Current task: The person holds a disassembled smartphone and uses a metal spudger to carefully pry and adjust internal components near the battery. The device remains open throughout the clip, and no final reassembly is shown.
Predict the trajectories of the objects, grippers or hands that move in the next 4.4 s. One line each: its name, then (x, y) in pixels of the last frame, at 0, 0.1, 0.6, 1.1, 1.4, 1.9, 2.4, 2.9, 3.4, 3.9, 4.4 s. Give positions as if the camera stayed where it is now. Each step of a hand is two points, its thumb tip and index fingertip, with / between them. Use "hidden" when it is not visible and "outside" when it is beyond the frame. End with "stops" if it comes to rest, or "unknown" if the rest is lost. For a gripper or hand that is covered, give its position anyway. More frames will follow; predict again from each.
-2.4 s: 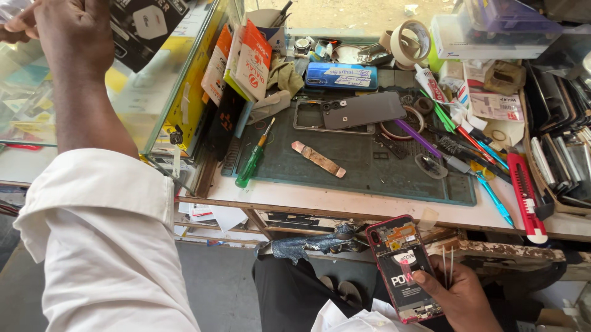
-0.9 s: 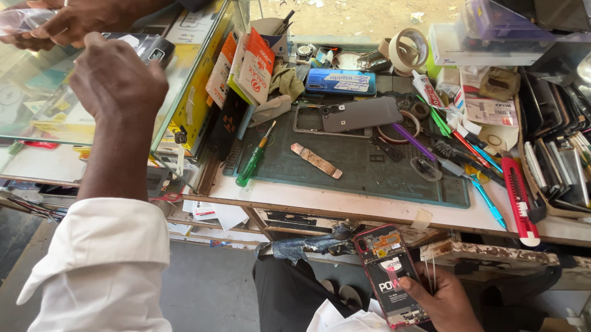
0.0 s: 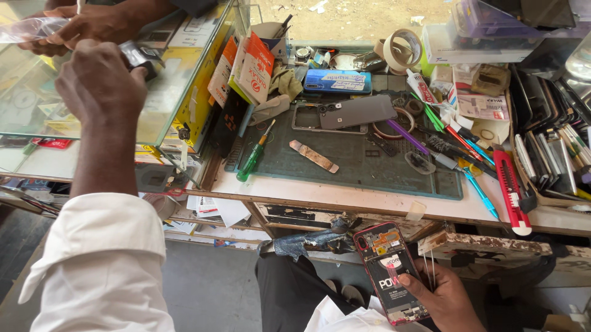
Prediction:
opened red smartphone with exposed battery: (392, 274) (393, 274) (392, 266) (377, 291) (382, 288) (365, 273) (364, 265) (369, 266) (358, 240) stops
metal tweezers (prying tool): (429, 273) (430, 272) (433, 267) (416, 278) (427, 264) (438, 274) (467, 270) (467, 262) (431, 234) (409, 222) (413, 226)
left hand: (144, 69)/(116, 60) (144, 65)/(117, 58) (299, 200)/(294, 176) (347, 248)/(379, 247) (341, 245)/(371, 246) (334, 246)/(352, 235) (333, 243)/(347, 230) (338, 241)/(353, 229) (330, 225)/(331, 215) (333, 221)/(335, 215) (334, 223)/(337, 216)
right hand: (404, 278)/(401, 272) (405, 277)/(402, 271) (405, 276)/(398, 269) (401, 290)/(397, 289) (432, 271)/(420, 269) (436, 277)/(433, 259) (475, 262)/(467, 241) (438, 256)/(437, 240) (404, 233)/(406, 218) (385, 223)/(391, 218) (387, 224)/(396, 221)

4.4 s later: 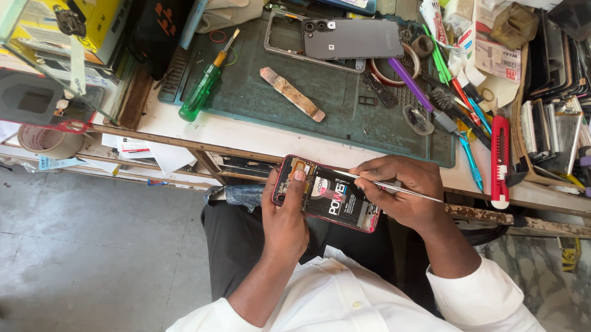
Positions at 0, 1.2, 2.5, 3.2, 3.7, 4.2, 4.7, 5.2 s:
opened red smartphone with exposed battery: (327, 195) (324, 198) (328, 196) (328, 191) (334, 219) (335, 221) (322, 217) (320, 221)
metal tweezers (prying tool): (388, 186) (377, 195) (377, 172) (452, 174) (376, 217) (401, 215) (469, 252) (423, 248)
left hand: (297, 174)/(300, 166) (297, 177)/(298, 169) (299, 173)/(300, 163) (299, 170)/(301, 158) (323, 202)/(323, 201) (321, 202)/(320, 202) (298, 194)/(300, 190) (291, 197)/(295, 188)
right hand: (359, 182)/(370, 179) (348, 188)/(361, 185) (346, 167)/(356, 164) (429, 158)/(439, 157) (351, 204)/(351, 186) (390, 188)/(397, 190) (440, 228)/(441, 233) (397, 242)/(407, 241)

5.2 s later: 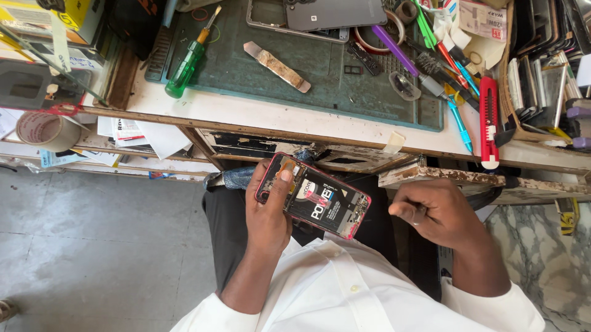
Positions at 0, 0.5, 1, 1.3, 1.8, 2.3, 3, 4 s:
opened red smartphone with exposed battery: (314, 196) (325, 201) (326, 200) (327, 201) (327, 201) stops
metal tweezers (prying tool): (418, 216) (428, 183) (395, 193) (393, 195) (391, 199) (395, 203) stops
left hand: (284, 173)/(288, 165) (297, 174)/(307, 158) (301, 172)/(316, 159) (303, 172)/(317, 160) (302, 172)/(317, 161) (305, 173)/(319, 162) stops
right hand: (392, 212)/(402, 211) (424, 177)/(392, 167) (361, 190)/(358, 178) (358, 190)/(355, 180) (355, 192)/(355, 180) (359, 196)/(359, 186) stops

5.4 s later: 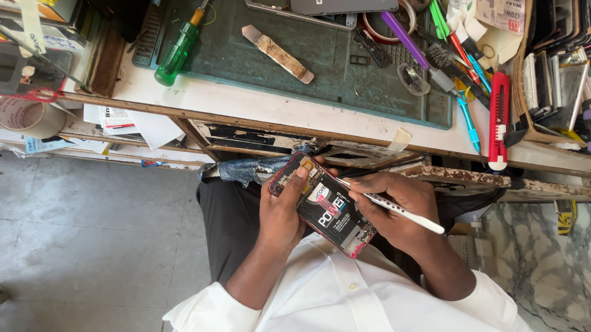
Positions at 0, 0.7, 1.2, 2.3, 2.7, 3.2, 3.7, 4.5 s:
metal tweezers (prying tool): (390, 206) (399, 206) (400, 212) (398, 211) (402, 218) (400, 222) (399, 220) (408, 213)
right hand: (356, 196)/(358, 187) (361, 198)/(363, 185) (359, 200)/(363, 189) (359, 196)/(365, 187) (360, 202)/(367, 192) (358, 204)/(366, 197) (358, 202)/(365, 193) (371, 191)/(378, 185)

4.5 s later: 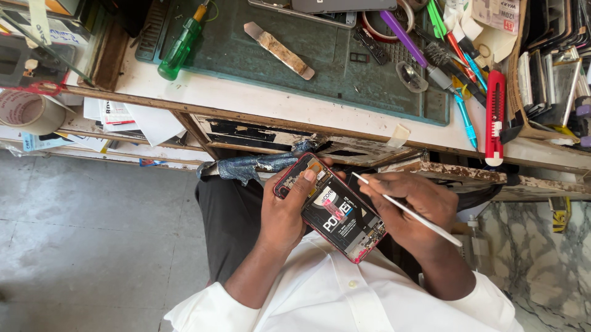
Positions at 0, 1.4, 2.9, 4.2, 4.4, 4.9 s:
opened red smartphone with exposed battery: (331, 208) (334, 211) (325, 206) (324, 194) (331, 201) (336, 201)
metal tweezers (prying tool): (406, 209) (386, 213) (443, 193) (410, 167) (406, 169) (404, 169)
left hand: (310, 173)/(320, 160) (326, 183)/(336, 176) (306, 172)/(319, 162) (304, 162)/(317, 148) (315, 168)/(329, 155) (320, 165)/(336, 154)
right hand: (370, 188)/(377, 182) (355, 196)/(360, 190) (455, 176)/(402, 193) (392, 163)/(381, 152) (386, 162)/(377, 147) (379, 165)/(370, 152)

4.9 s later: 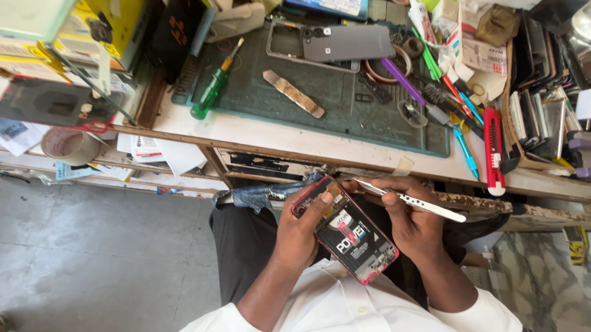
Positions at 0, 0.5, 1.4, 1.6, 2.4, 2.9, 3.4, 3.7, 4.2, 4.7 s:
opened red smartphone with exposed battery: (345, 231) (347, 230) (339, 201) (338, 190) (339, 195) (339, 195) (338, 195) (336, 194) stops
metal tweezers (prying tool): (410, 200) (409, 198) (416, 178) (397, 170) (378, 171) (377, 173) (372, 178) (369, 175) (360, 173) (356, 169)
left hand: (330, 196)/(345, 185) (331, 195)/(347, 183) (313, 171)/(317, 160) (312, 164)/(317, 155) (312, 170)/(317, 164) (312, 170)/(315, 163) (314, 171)/(318, 165) (314, 170)/(318, 163) stops
right hand: (386, 196)/(377, 183) (369, 190)/(373, 178) (392, 167)/(376, 153) (367, 163)/(358, 145) (351, 170)/(347, 160) (349, 171)/(348, 162) (342, 173)/(344, 160) (339, 171)/(340, 160) (331, 171)/(333, 157) (327, 165)/(327, 153)

